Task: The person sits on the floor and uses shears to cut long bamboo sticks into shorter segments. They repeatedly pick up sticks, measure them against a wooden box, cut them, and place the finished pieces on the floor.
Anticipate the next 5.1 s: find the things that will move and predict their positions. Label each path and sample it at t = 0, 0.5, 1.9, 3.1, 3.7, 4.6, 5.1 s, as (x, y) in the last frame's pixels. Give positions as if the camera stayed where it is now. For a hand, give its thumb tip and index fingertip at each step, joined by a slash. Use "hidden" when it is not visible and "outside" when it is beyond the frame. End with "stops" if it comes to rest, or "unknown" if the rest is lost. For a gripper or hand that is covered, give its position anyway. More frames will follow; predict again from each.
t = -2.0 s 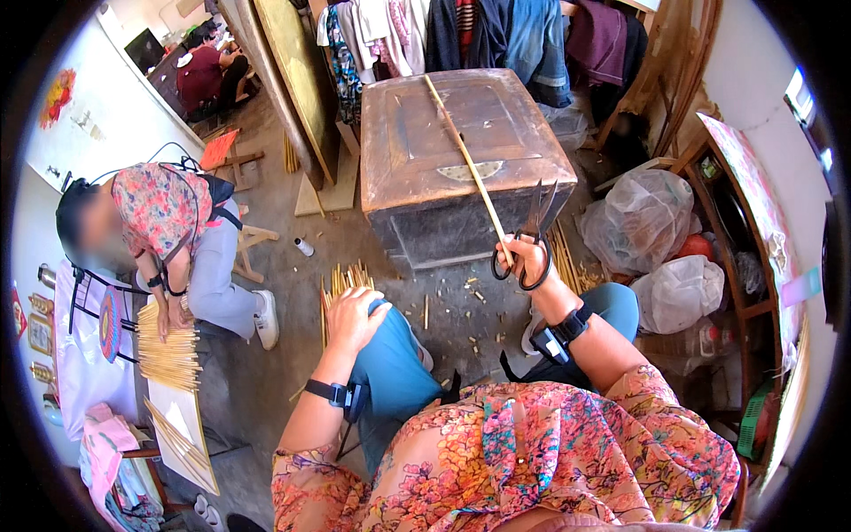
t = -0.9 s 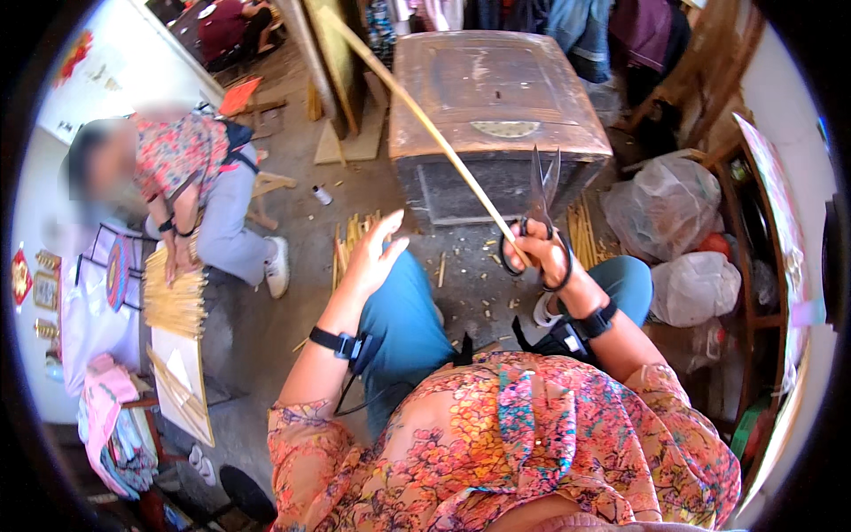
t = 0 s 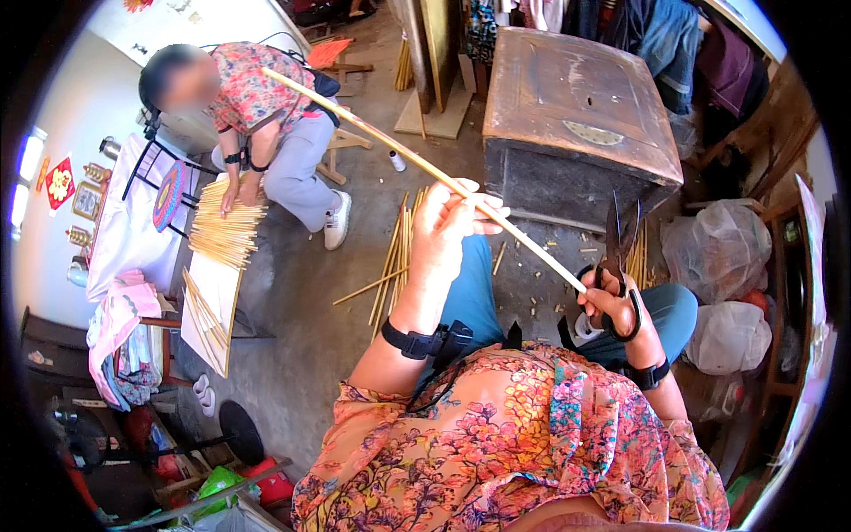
long bamboo stick: (428, 169) (438, 170) (511, 209) (637, 147) (616, 115) stops
black-handled shears: (614, 266) (624, 287) (645, 301) (705, 269) (668, 204) (640, 132) (640, 134)
left hand: (468, 196)/(476, 186) (443, 178)/(453, 167) (495, 186)/(495, 178) (478, 232)/(476, 210) (472, 243)/(468, 225) (479, 243)/(470, 229) (484, 244)/(477, 230)
right hand: (590, 290)/(585, 287) (598, 306)/(592, 302) (616, 323)/(608, 319) (684, 268)/(679, 276) (650, 196)/(652, 208) (641, 139)/(657, 139) (664, 152)/(676, 134)

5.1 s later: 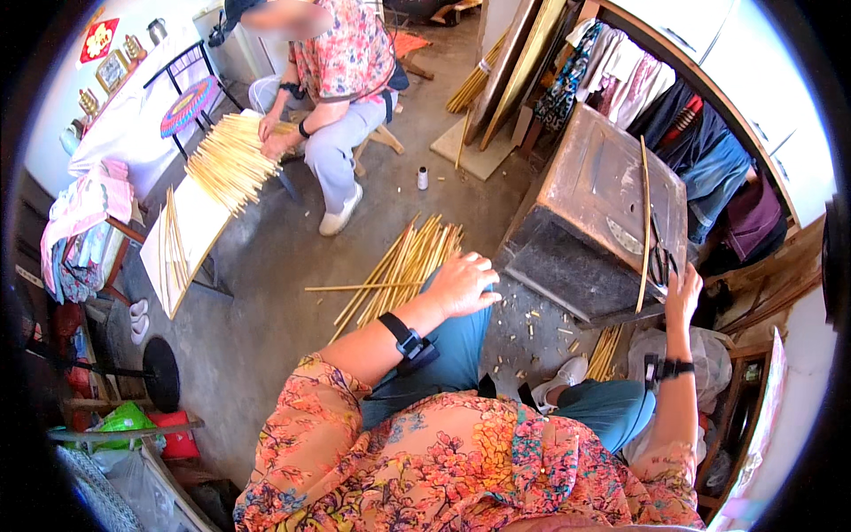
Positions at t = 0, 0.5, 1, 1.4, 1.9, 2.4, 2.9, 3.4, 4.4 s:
left hand: (495, 298)/(492, 282) (486, 294)/(487, 277) (464, 278)/(467, 264) (481, 289)/(482, 275) (487, 295)/(484, 279) (465, 303)/(471, 291) (452, 302)/(462, 297) (455, 318)/(458, 317) (471, 346)/(462, 348)
right hand: (674, 274)/(689, 264) (621, 394)/(629, 389) (617, 381)/(625, 381) (626, 386)/(634, 383) (626, 387)/(636, 381) (618, 415)/(630, 392) (637, 397)/(629, 390) (635, 394)/(626, 387) (573, 240)/(584, 192)

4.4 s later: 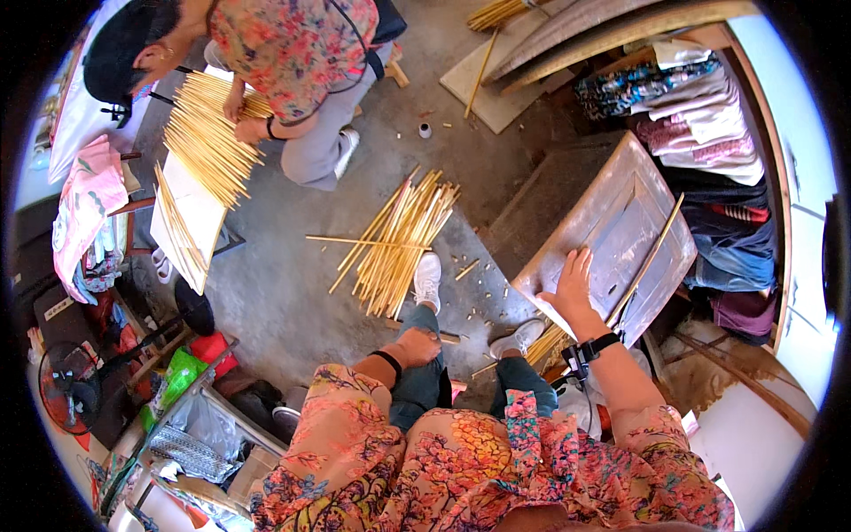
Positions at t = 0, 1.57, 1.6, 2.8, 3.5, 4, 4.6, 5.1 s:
left hand: (435, 352)/(430, 348) (344, 417)/(340, 413) (343, 417)/(339, 413) (232, 280)/(236, 284) (257, 187)/(261, 195) (284, 73)/(285, 87) unknown
right hand: (541, 296)/(576, 250) (547, 303)/(557, 283) (547, 302)/(556, 283) (661, 32)/(660, 28) (621, 32)/(636, 28) unknown

